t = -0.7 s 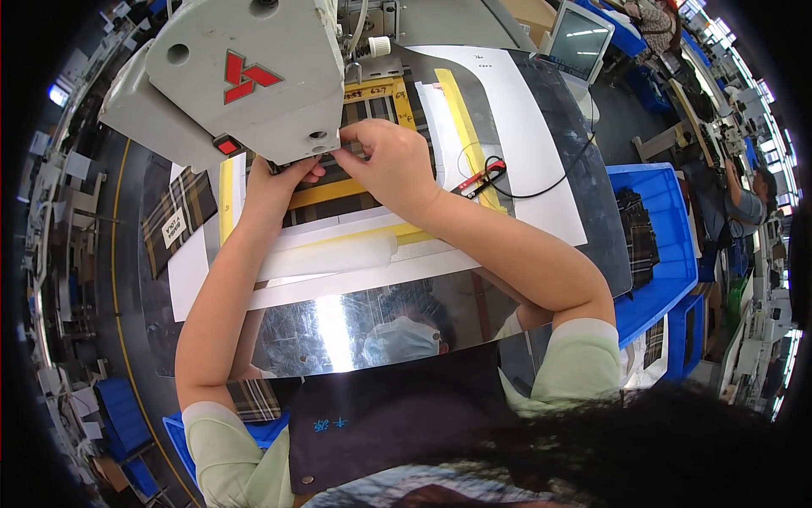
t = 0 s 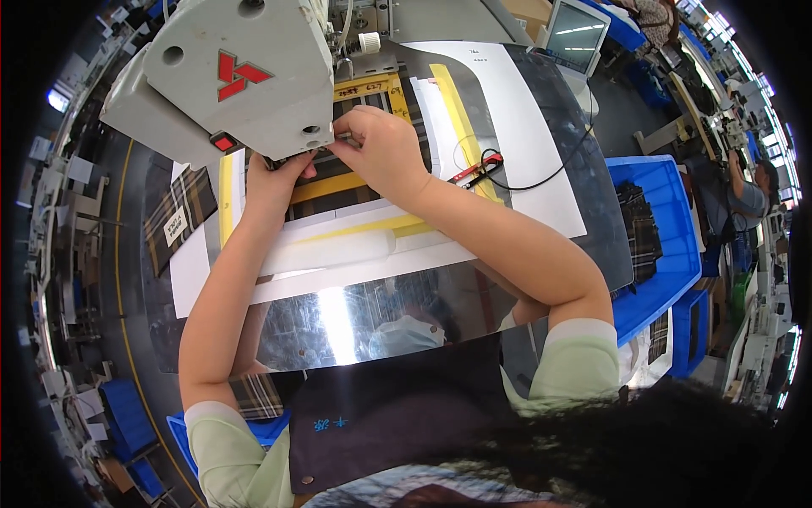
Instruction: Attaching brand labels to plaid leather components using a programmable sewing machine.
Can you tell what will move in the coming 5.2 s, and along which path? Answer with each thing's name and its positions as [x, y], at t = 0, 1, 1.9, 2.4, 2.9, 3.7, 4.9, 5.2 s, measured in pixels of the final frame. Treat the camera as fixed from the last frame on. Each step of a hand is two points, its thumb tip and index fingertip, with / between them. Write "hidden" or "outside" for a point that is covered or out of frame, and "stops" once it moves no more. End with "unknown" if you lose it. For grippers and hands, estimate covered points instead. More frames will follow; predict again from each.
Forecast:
red and black thread snips: [475, 173] [475, 173] [475, 173] [475, 173] [475, 173] [475, 173] [400, 226] [386, 206]
left hand: [311, 148]/[308, 142] [318, 152]/[304, 135] [317, 154]/[303, 136] [340, 235]/[333, 216] [335, 238]/[337, 231] [339, 236]/[340, 228] [342, 216]/[338, 209] [347, 222]/[343, 218]
right hand: [330, 143]/[338, 135] [341, 121]/[335, 121] [342, 153]/[351, 147] [371, 250]/[379, 244] [341, 150]/[340, 136] [338, 143]/[335, 135] [384, 212]/[402, 245] [373, 199]/[392, 230]

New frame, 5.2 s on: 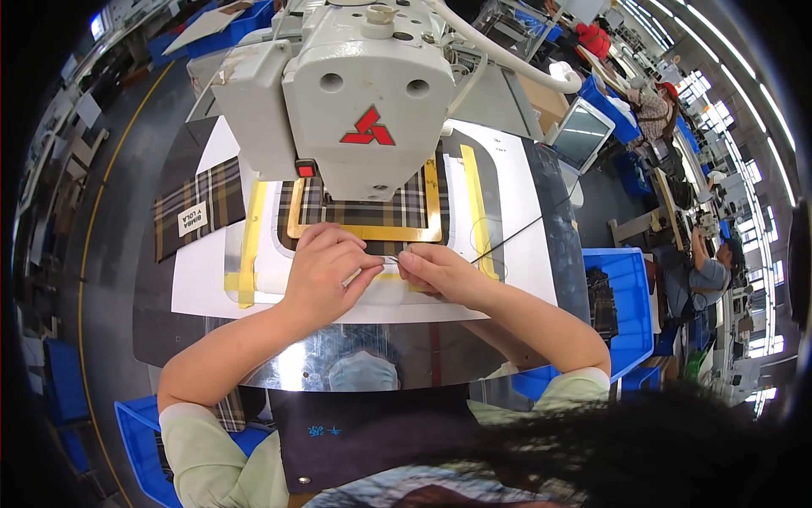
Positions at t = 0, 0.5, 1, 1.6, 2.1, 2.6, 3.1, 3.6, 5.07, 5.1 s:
red and black thread snips: [409, 262] [438, 264] [476, 253] stops
left hand: [372, 268]/[371, 263] [372, 273]/[370, 268] [365, 263]/[366, 260] [366, 276]/[365, 274] [377, 284]/[374, 283] [352, 266]/[352, 265] [306, 274]/[306, 272] [323, 271]/[323, 267] [357, 235]/[353, 236] [356, 234]/[353, 235]
right hand: [399, 254]/[406, 282] [407, 255]/[413, 277] [454, 170]/[446, 146] [466, 141]/[453, 134] [383, 279]/[376, 264] [454, 223]/[456, 222] [556, 185]/[557, 181] [556, 176]/[559, 171] [374, 220]/[381, 214] [371, 225]/[376, 219]

